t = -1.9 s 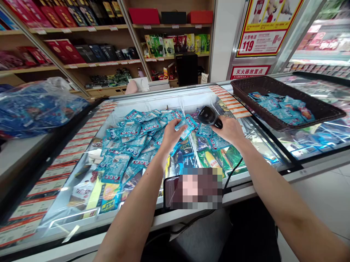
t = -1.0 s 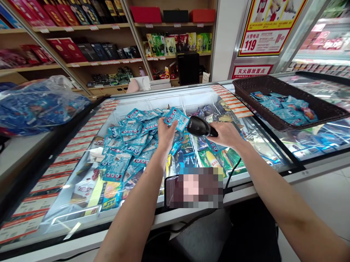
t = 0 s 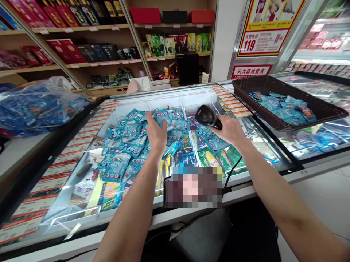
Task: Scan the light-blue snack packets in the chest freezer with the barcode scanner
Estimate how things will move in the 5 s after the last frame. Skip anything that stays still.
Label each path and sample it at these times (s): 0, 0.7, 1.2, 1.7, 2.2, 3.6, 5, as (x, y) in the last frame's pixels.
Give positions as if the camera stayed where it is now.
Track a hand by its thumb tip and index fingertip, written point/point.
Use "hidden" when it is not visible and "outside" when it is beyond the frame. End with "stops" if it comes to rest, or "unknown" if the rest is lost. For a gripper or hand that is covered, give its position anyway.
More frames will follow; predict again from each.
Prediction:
black handheld barcode scanner: (207, 116) (212, 113) (211, 113) (206, 117) (202, 122) (211, 112) (210, 113)
light-blue snack packet: (205, 132) (205, 132) (201, 135) (185, 120) (183, 120) (169, 123) (167, 124)
light-blue snack packet: (218, 143) (218, 143) (218, 143) (218, 143) (218, 143) (218, 143) (209, 143)
left hand: (167, 121)/(156, 112) (201, 140)/(203, 137) (198, 137)/(196, 127) (184, 124)/(178, 119) (184, 124)/(179, 120) (170, 125)/(168, 115) (202, 146)/(201, 139)

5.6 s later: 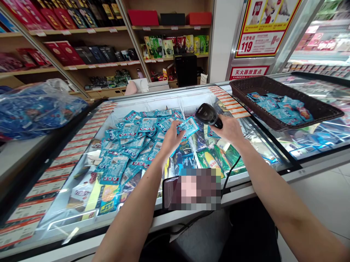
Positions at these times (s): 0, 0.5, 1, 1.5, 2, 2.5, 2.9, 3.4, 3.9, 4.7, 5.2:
black handheld barcode scanner: (207, 115) (201, 123) (201, 124) (207, 116) (223, 106) (226, 104) (218, 109) (199, 127) (195, 130) stops
light-blue snack packet: (212, 132) (212, 132) (212, 132) (212, 132) (212, 132) (221, 131) (197, 126) (179, 126) stops
left hand: (186, 131)/(182, 124) (185, 130)/(180, 124) (185, 130)/(181, 123) (185, 130)/(182, 121) (191, 132)/(195, 126) (221, 132)/(219, 122) (195, 129)/(193, 122) (177, 129)/(173, 122) stops
right hand: (212, 126)/(216, 121) (208, 132)/(210, 128) (208, 134)/(210, 128) (212, 126)/(216, 121) (224, 115)/(230, 113) (226, 114)/(231, 113) (221, 119)/(225, 116) (208, 136)/(207, 127) (204, 138)/(203, 130) stops

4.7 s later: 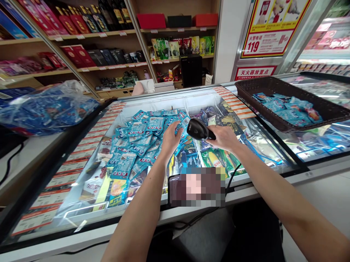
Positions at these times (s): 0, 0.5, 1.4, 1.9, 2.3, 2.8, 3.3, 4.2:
black handheld barcode scanner: (199, 130) (200, 128) (212, 123) (210, 120) (229, 136) stops
light-blue snack packet: (183, 127) (183, 126) (175, 126) (175, 124) hidden hidden hidden hidden
left hand: (183, 128)/(181, 121) (183, 128)/(181, 121) (173, 128)/(170, 120) (174, 129)/(170, 115) (182, 135)/(161, 103) (180, 151)/(165, 120) (181, 177)/(171, 151) (187, 193)/(182, 167)
right hand: (207, 138)/(206, 131) (208, 137)/(208, 129) (212, 132)/(218, 124) (211, 126)/(219, 113) (204, 130)/(205, 96) (209, 142)/(209, 112) (213, 156)/(224, 130) (216, 165)/(217, 148)

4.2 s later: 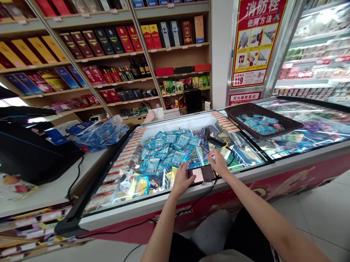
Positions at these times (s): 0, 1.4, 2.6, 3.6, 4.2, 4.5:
left hand: (194, 176)/(190, 161) (187, 177)/(185, 161) (195, 178)/(190, 161) (182, 167)/(181, 159) (170, 148)/(178, 165) (172, 143)/(182, 163)
right hand: (209, 156)/(209, 148) (207, 159)/(204, 155) (208, 164)/(203, 154) (212, 145)/(213, 138) (206, 139)/(206, 160) (208, 132)/(209, 158)

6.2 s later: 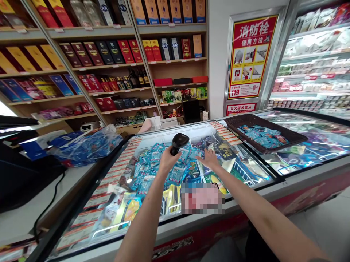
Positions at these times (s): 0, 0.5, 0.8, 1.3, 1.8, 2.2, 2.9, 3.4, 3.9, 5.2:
black handheld barcode scanner: (179, 143) (185, 146) (189, 147) (192, 149) (193, 149) (190, 147) (190, 147) (189, 150) (190, 151) (193, 153)
light-blue snack packet: (195, 154) (203, 146) (203, 145) (204, 144) (204, 144) (206, 144) (212, 147) (215, 144) stops
light-blue snack packet: hidden hidden (197, 158) (197, 158) (197, 158) (197, 158) (197, 158) (198, 159) (201, 151) (209, 148)
left hand: (181, 153)/(178, 151) (185, 153)/(184, 150) (188, 155)/(187, 151) (191, 156)/(189, 154) (191, 156)/(189, 155) (190, 154)/(188, 150) (188, 154)/(185, 149) (186, 156)/(185, 153) (186, 158)/(185, 154) (189, 160)/(189, 154)
right hand: (197, 156)/(205, 149) (203, 149)/(207, 144) (203, 146)/(204, 148) (203, 147)/(204, 149) (203, 147)/(204, 149) (208, 145)/(212, 139) (214, 145)/(217, 143) (202, 169)/(203, 158) (203, 158)/(205, 145) (209, 153)/(212, 142)

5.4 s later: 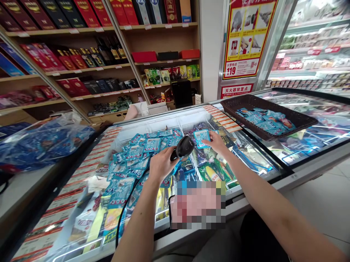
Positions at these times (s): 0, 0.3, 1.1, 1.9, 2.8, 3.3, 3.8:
right hand: (203, 141)/(203, 135) (203, 140)/(204, 132) (203, 139)/(201, 132) (203, 139)/(201, 131) (204, 139)/(202, 131) (203, 139)/(202, 131) (209, 135)/(208, 129)

